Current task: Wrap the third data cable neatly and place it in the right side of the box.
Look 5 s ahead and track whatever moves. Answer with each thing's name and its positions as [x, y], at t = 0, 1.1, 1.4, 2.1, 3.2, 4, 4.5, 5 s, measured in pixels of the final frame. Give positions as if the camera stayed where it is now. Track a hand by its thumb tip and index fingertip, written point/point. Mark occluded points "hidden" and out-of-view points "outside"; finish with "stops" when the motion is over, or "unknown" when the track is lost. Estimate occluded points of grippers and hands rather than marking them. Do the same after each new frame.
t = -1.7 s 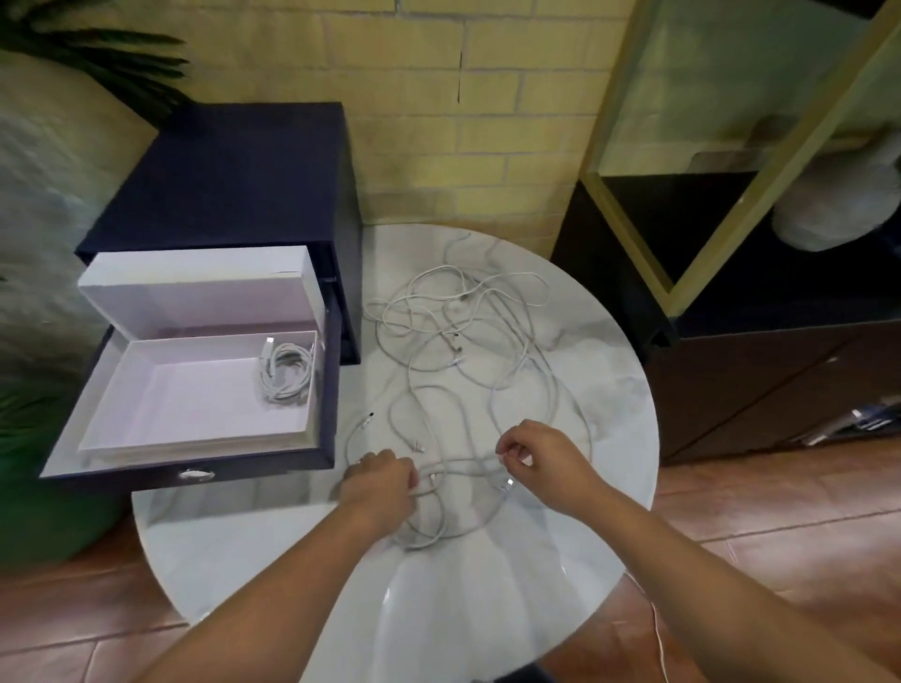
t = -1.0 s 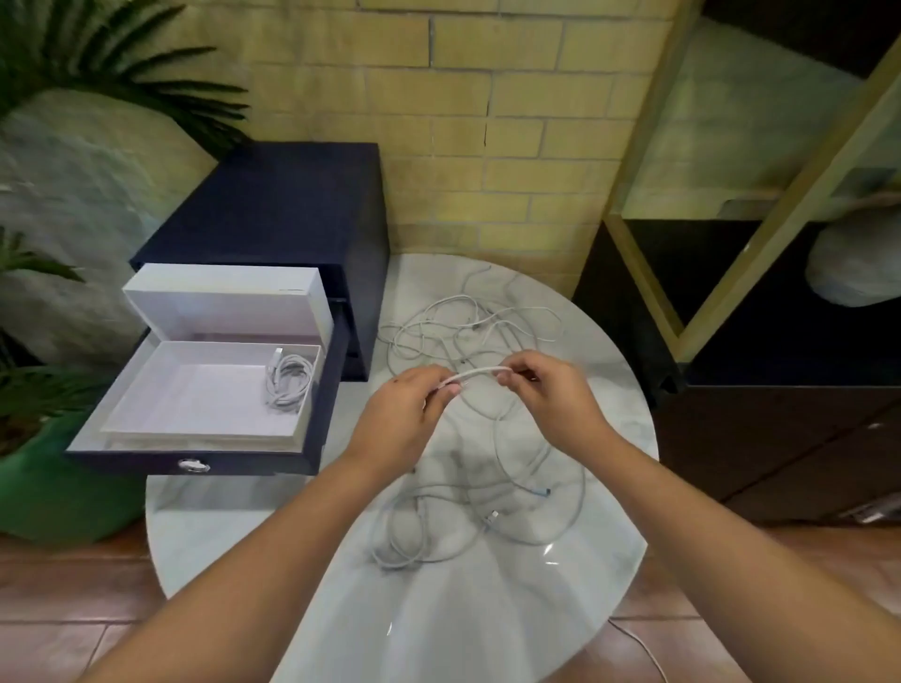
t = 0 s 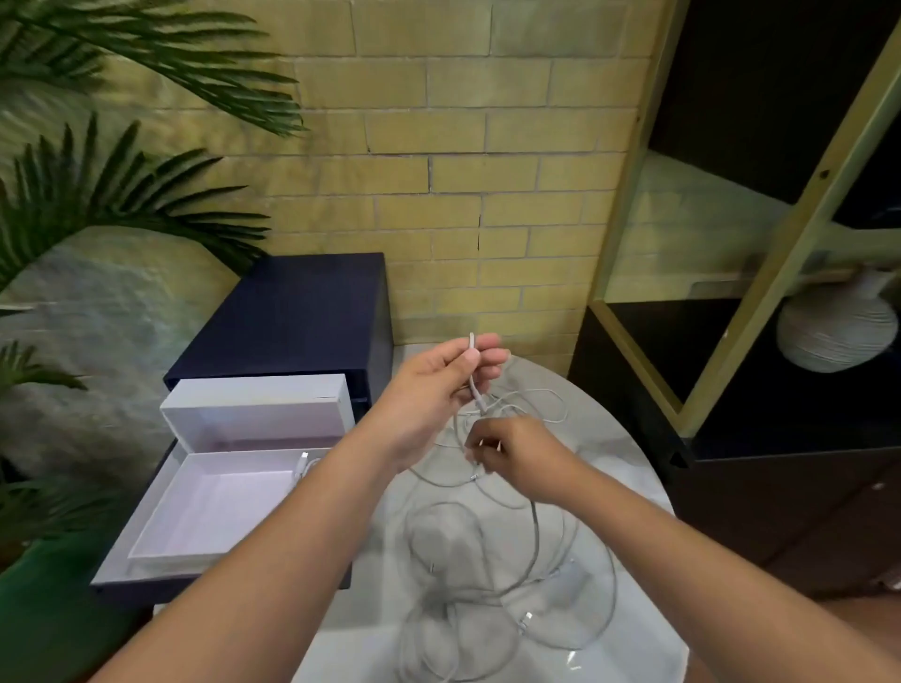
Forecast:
white data cable: [486, 423] [477, 409] [455, 419] [456, 422] [437, 417] [447, 403] [454, 384] [447, 375]
left hand: [475, 353]/[500, 343] [421, 386]/[443, 412] [433, 366]/[467, 369] [439, 410]/[440, 424] [427, 368]/[443, 348] [447, 412]/[446, 427] [441, 367]/[464, 420] [428, 352]/[460, 396]
right hand: [469, 450]/[470, 455] [514, 384]/[510, 378] [487, 422]/[490, 431] [478, 421]/[484, 420] [430, 456]/[425, 468] [473, 362]/[484, 375] [497, 347]/[493, 351] [518, 330]/[515, 341]

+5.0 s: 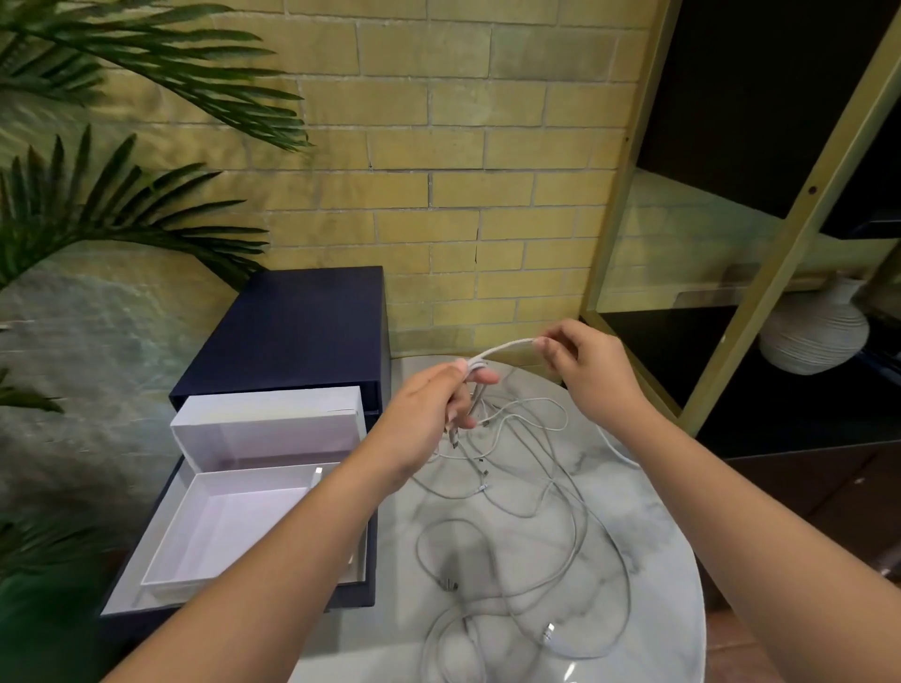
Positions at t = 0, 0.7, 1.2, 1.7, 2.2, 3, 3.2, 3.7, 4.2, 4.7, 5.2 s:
white data cable: [474, 383] [461, 403] [475, 421] [486, 472] [479, 452] [480, 444] [478, 444] [483, 438] [475, 429] stops
left hand: [458, 361]/[495, 402] [462, 372]/[481, 356] [464, 411]/[476, 431] [509, 436]/[487, 470] [483, 410]/[469, 449] [494, 408]/[485, 449] [488, 397]/[479, 442] [496, 398]/[493, 413] [472, 391]/[462, 428] [477, 402]/[478, 433] [471, 399]/[471, 422]
right hand: [539, 338]/[536, 348] [475, 442]/[485, 463] [528, 394]/[533, 413] [525, 403]/[519, 404] [496, 447]/[489, 412] [484, 443]/[480, 435] [478, 439]/[484, 418] [491, 446]/[493, 391] [496, 433]/[503, 381] [485, 435]/[487, 413] [484, 433]/[480, 457]

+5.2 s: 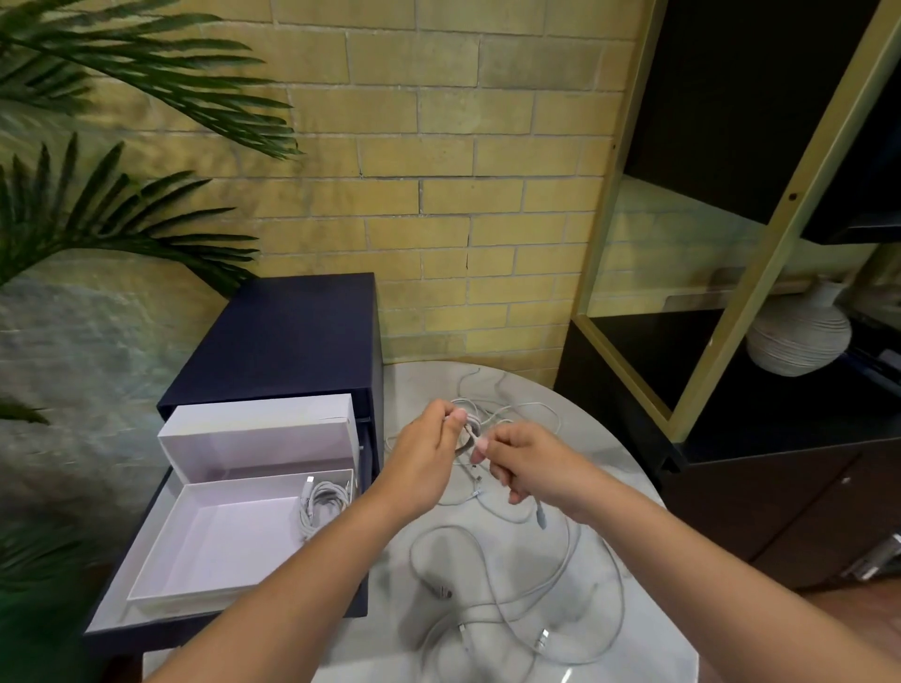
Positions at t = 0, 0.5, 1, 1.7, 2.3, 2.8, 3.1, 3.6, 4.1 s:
left hand: [462, 405]/[463, 428] [439, 397]/[454, 424] [470, 407]/[458, 450] [474, 380]/[476, 418] [474, 387]/[470, 413] [474, 391]/[466, 416] stops
right hand: [475, 439]/[472, 463] [462, 463]/[467, 469] [491, 426]/[486, 443] [474, 434]/[478, 418] [479, 433]/[478, 395] [463, 442]/[476, 391] [473, 431]/[490, 399] [481, 427]/[480, 413] [477, 429]/[478, 438]

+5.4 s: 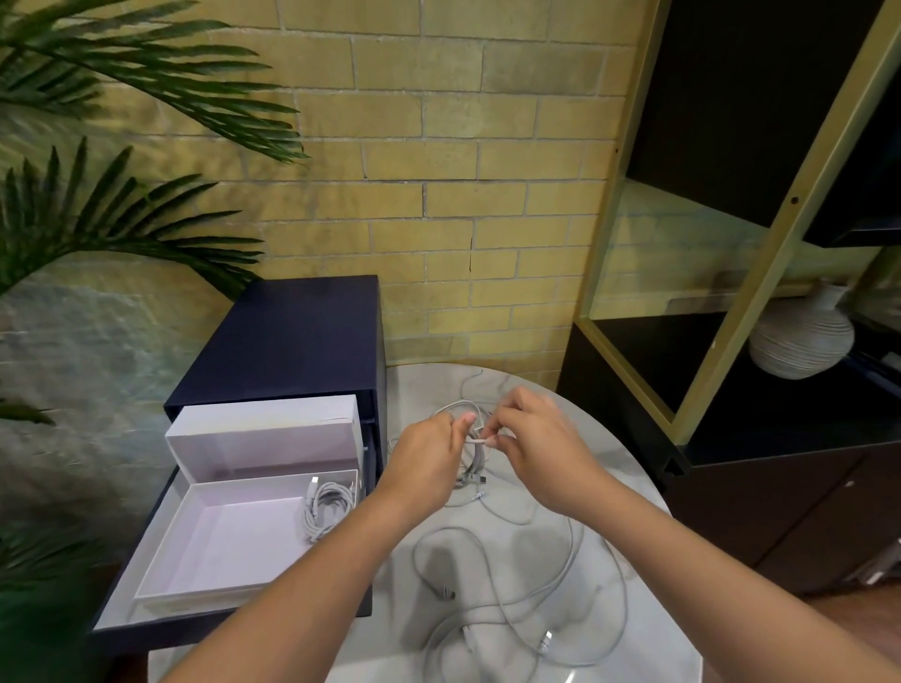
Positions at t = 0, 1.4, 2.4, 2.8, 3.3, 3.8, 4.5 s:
white data cable: [472, 444] [483, 440] [482, 430] [479, 433] [465, 423] [475, 429] [476, 410]
left hand: [470, 407]/[455, 446] [483, 411]/[481, 431] [482, 405]/[478, 418] [475, 407]/[470, 420] [450, 404]/[451, 415] [467, 407]/[464, 418] [453, 394]/[466, 417]
right hand: [486, 431]/[481, 432] [496, 430]/[486, 416] [489, 434]/[483, 405] [485, 442]/[479, 418] [490, 440]/[507, 425] [492, 433]/[497, 426] [501, 439]/[519, 423]

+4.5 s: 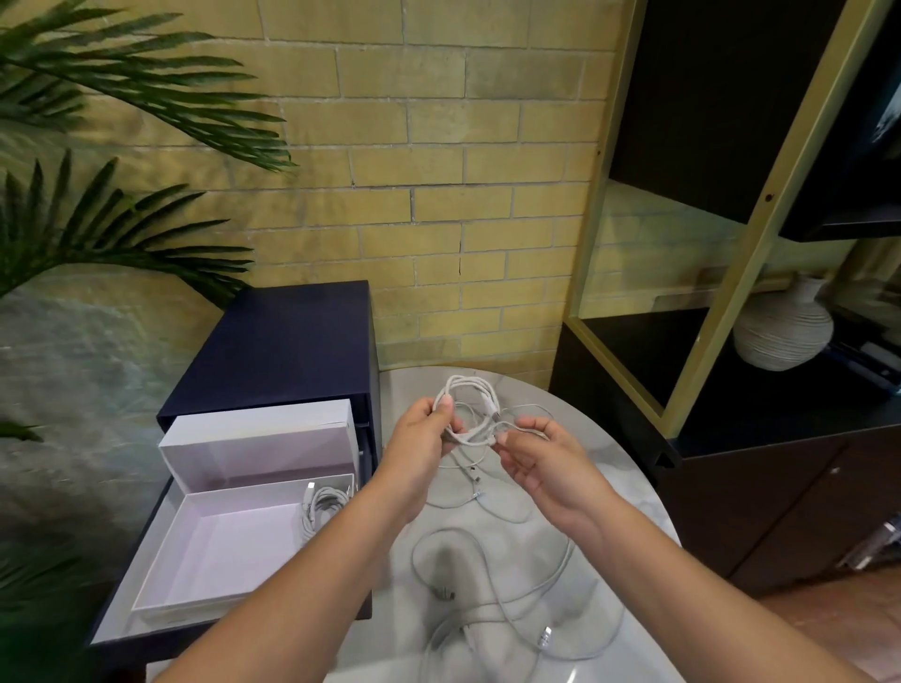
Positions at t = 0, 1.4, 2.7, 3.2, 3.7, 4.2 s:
white data cable: [469, 410] [475, 427] [476, 407] [482, 418] [474, 424] [469, 442]
left hand: [446, 395]/[459, 417] [467, 428]/[466, 438] [468, 419]/[474, 426] [473, 429]/[479, 443] [463, 419]/[456, 404] [454, 443]/[473, 430]
right hand: [495, 437]/[512, 421] [487, 450]/[500, 422] [492, 426]/[488, 414] [488, 439]/[481, 425] [484, 432]/[473, 417] [480, 447]/[461, 434]

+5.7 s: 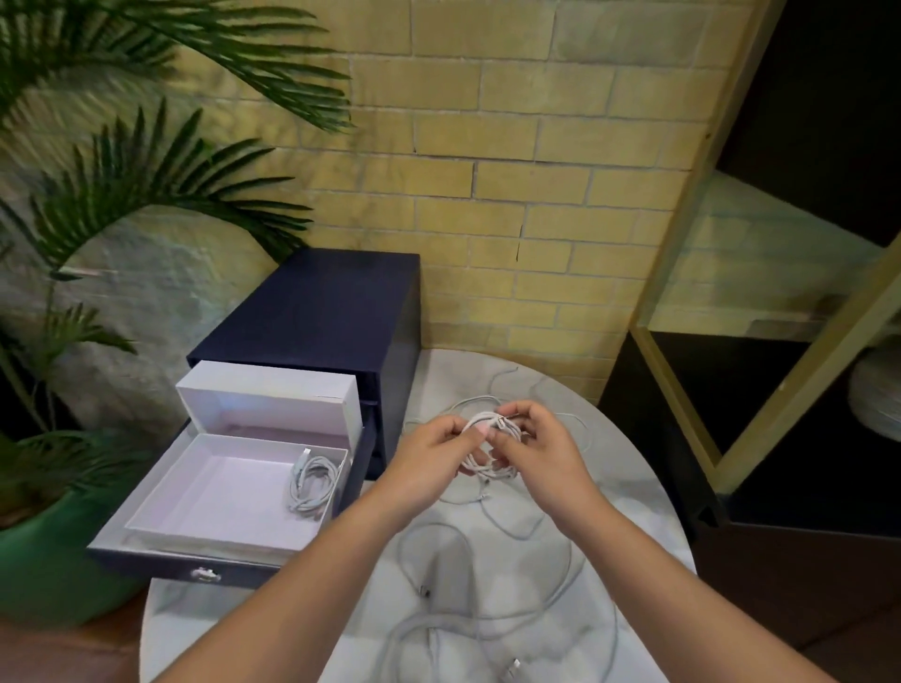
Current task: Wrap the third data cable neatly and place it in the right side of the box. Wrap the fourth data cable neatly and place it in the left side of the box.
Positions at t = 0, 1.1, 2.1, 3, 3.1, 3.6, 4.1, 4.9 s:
white data cable: [490, 444] [241, 475] [274, 482] [277, 477] [278, 477] [275, 480] [265, 476] [265, 476]
left hand: [483, 423]/[487, 442] [226, 452]/[238, 444] [247, 473]/[272, 446] [247, 478]/[267, 456] [247, 476]/[268, 453] [245, 472]/[267, 449] [316, 459]/[327, 456] [429, 618]/[444, 615]
right hand: [486, 430]/[495, 416] [252, 492]/[230, 477] [316, 485]/[306, 471] [333, 481]/[347, 452] [332, 481]/[347, 451] [329, 481]/[346, 450] [400, 503]/[398, 493] [491, 682]/[502, 660]

